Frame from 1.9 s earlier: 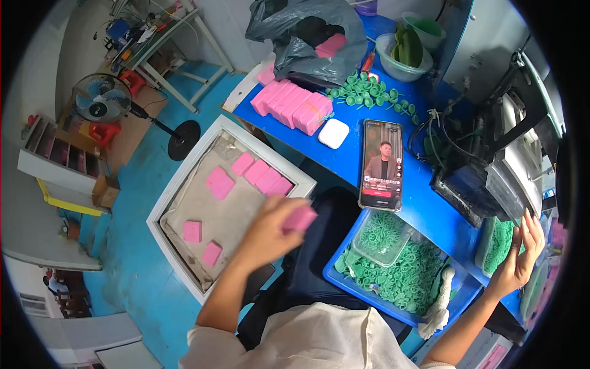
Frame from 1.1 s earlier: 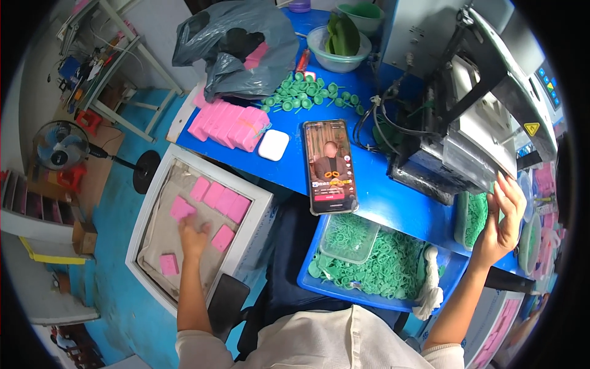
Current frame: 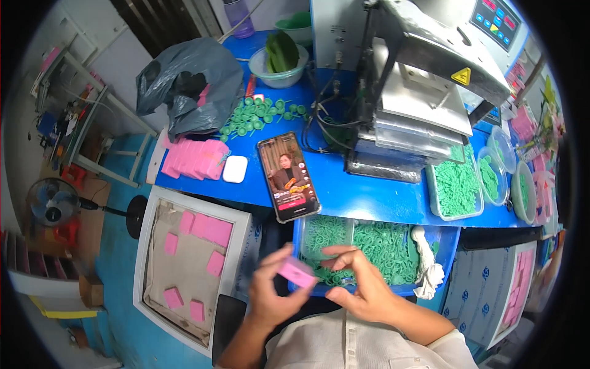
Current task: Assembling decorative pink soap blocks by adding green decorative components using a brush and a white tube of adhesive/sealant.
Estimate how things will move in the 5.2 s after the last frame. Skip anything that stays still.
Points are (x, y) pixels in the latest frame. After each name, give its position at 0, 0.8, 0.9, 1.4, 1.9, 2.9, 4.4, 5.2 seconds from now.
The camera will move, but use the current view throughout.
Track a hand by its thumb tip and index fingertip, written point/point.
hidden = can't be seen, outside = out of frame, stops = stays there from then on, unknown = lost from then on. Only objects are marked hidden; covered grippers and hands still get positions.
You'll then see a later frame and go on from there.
pink rubber mold: (297, 273) (376, 273) (379, 272) (355, 263) (352, 264) (338, 263) (316, 258) (318, 248)
round green wax piece with stem: hidden (372, 270) (375, 270) (354, 266) (353, 272) (364, 273) (351, 270) (353, 265)
left hand: (312, 280)/(284, 262) (375, 291)/(356, 285) (377, 295)/(365, 281) (370, 295)/(364, 243) (364, 295)/(362, 257) (349, 284)/(350, 253) (360, 271)/(349, 252) (351, 275)/(331, 239)
right hand: (323, 294)/(338, 267) (389, 254)/(387, 255) (390, 249)/(388, 251) (381, 277)/(383, 255) (375, 291)/(378, 271) (372, 284)/(379, 276) (378, 278)/(370, 285) (364, 279)/(359, 277)

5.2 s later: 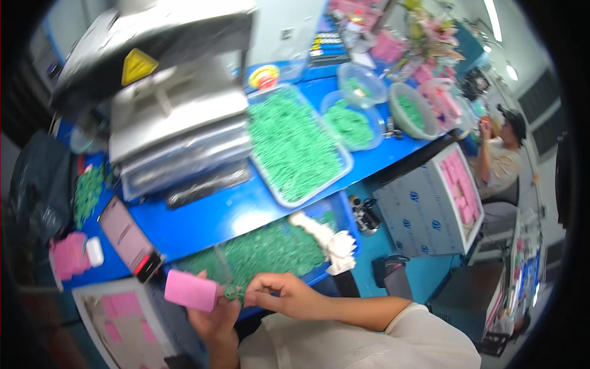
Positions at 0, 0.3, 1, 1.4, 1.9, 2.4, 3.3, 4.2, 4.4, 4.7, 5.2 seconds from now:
pink rubber mold: (192, 291) (221, 302) (231, 295) (233, 303) (229, 299) (213, 306) (207, 297) (222, 292) (216, 293) (219, 293) (237, 306)
white cloth dauber: (324, 242) (324, 242) (324, 242) (324, 242) (324, 242) (322, 234) (255, 307) (322, 302) (272, 279) (326, 246) (314, 248)
left hand: (235, 303)/(202, 275) (180, 304)/(223, 284) (227, 293)/(199, 265) (197, 285)/(233, 267) (191, 285)/(224, 278) (181, 298)/(217, 279) (182, 295)/(208, 271) (191, 281)/(227, 269) (184, 281)/(219, 271) (187, 284)/(223, 273) (214, 316)/(242, 286)
right hand: (251, 300)/(247, 300) (381, 159)/(370, 169) (256, 307)/(252, 315) (261, 325)/(253, 321) (261, 319)/(250, 313) (324, 249)/(336, 226) (287, 327)/(275, 292) (293, 331)/(291, 294) (298, 297)/(292, 270) (340, 254)/(342, 239) (247, 301)/(234, 281)

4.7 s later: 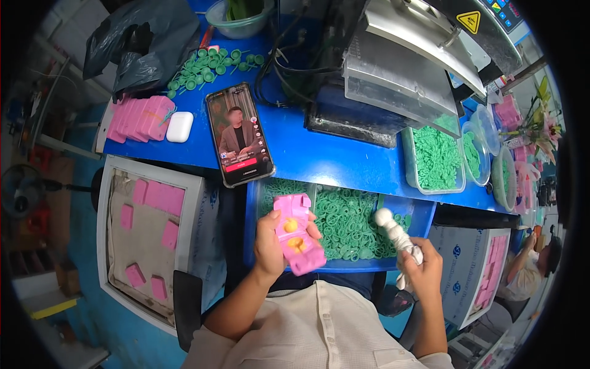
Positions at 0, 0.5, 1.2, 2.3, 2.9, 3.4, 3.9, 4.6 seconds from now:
pink rubber mold: (297, 234) (325, 256) (342, 248) (346, 250) (422, 250) (391, 276) (358, 243) (376, 245)
pink rubber mold: hidden (402, 38) (402, 38) hidden (403, 50) (369, 194) (350, 162) (350, 162)
translucent plastic sheet: (401, 83) (401, 83) (401, 83) (401, 83) (401, 91) (356, 225) (337, 253) (344, 263)
left hand: (271, 209)/(310, 217) (308, 256)/(332, 238) (319, 243)/(311, 224) (347, 240)/(338, 232) (380, 108)/(391, 126) (329, 292)/(338, 291) (314, 313)/(322, 308) (312, 324)/(320, 314)
right hand: (405, 255)/(412, 243) (342, 254)/(333, 229) (349, 253)/(356, 239) (333, 276)/(356, 227) (428, 258)/(420, 222) (376, 312)/(384, 242) (343, 276)/(367, 213) (354, 293)/(397, 214)

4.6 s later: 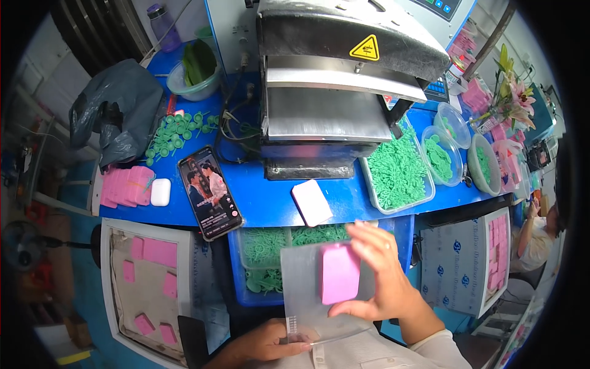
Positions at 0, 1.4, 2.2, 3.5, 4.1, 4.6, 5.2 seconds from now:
pink rubber mold: (312, 203) (313, 202) (157, 274) (161, 277) stops
pink rubber mold: (128, 271) (128, 271) (128, 271) (194, 288) (310, 280) (328, 279) (294, 266)
translucent plastic sheet: (327, 291) (334, 124) stops
left hand: (306, 349)/(313, 339) (322, 226)/(305, 214) (163, 286)/(157, 282) (215, 294)/(178, 276) (321, 296)/(300, 283) (327, 306)/(314, 282) (290, 276)/(287, 259)
right hand: (331, 317)/(353, 244) (382, 148)/(376, 132) (395, 144)/(388, 125) (337, 239)/(341, 216) (317, 288)/(309, 269) (346, 247)/(340, 260) (322, 277)/(308, 257)

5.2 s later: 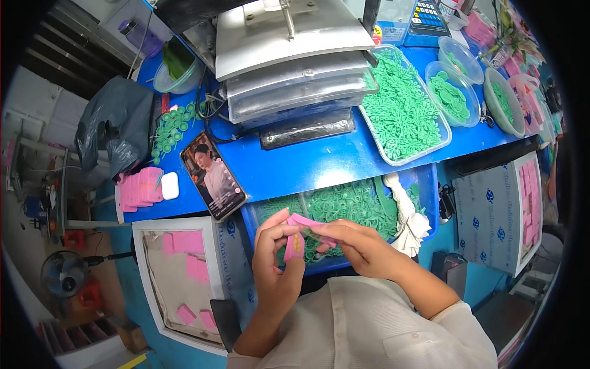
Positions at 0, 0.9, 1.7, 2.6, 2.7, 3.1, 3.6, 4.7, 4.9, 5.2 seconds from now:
pink rubber mold: (301, 235) (318, 231) (301, 228) (269, 228) (268, 229) (272, 240) (275, 228) (269, 240) stops
tree-shaped green wax piece: (335, 230) (326, 236) (319, 238) (313, 244) (311, 246) (316, 249) (323, 244) (337, 247) stops
left hand: (300, 246)/(294, 228) (346, 262)/(328, 208) (323, 253)/(313, 220) (319, 250)/(281, 209) (320, 250)/(280, 210) (319, 248)/(283, 218) (323, 243)/(289, 211) (317, 257)/(283, 214) stops
right hand: (335, 243)/(316, 223) (348, 245)/(347, 239) (337, 255)/(341, 239) (334, 252)/(335, 243) (332, 255)/(333, 246) (336, 253)/(336, 246) (338, 251)/(340, 238) (354, 247)/(357, 241) stops

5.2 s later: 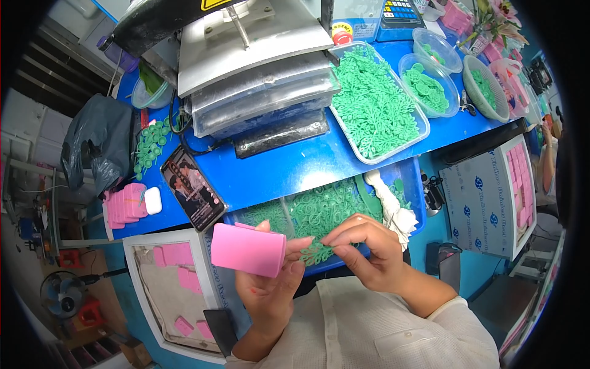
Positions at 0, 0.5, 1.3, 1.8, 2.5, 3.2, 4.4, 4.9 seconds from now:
pink rubber mold: (248, 249) (272, 269) (286, 258) (275, 261) (255, 253) (262, 253) (284, 247) (304, 240)
white cloth dauber: (391, 208) (391, 208) (391, 208) (384, 207) (367, 233) (354, 261) (344, 234) (379, 225)
left hand: (296, 263)/(262, 222) (221, 273)/(290, 260) (241, 245)/(295, 228) (231, 241)/(286, 248) (215, 239)/(274, 239) (219, 241)/(268, 230) (252, 224)/(291, 227) (292, 236)/(312, 228)
right hand: (336, 249)/(336, 244) (384, 152)/(397, 143) (313, 282)/(303, 272) (381, 209)/(395, 188) (378, 258)/(383, 218) (346, 303)/(350, 261) (372, 253)/(366, 232) (378, 210)/(377, 186)

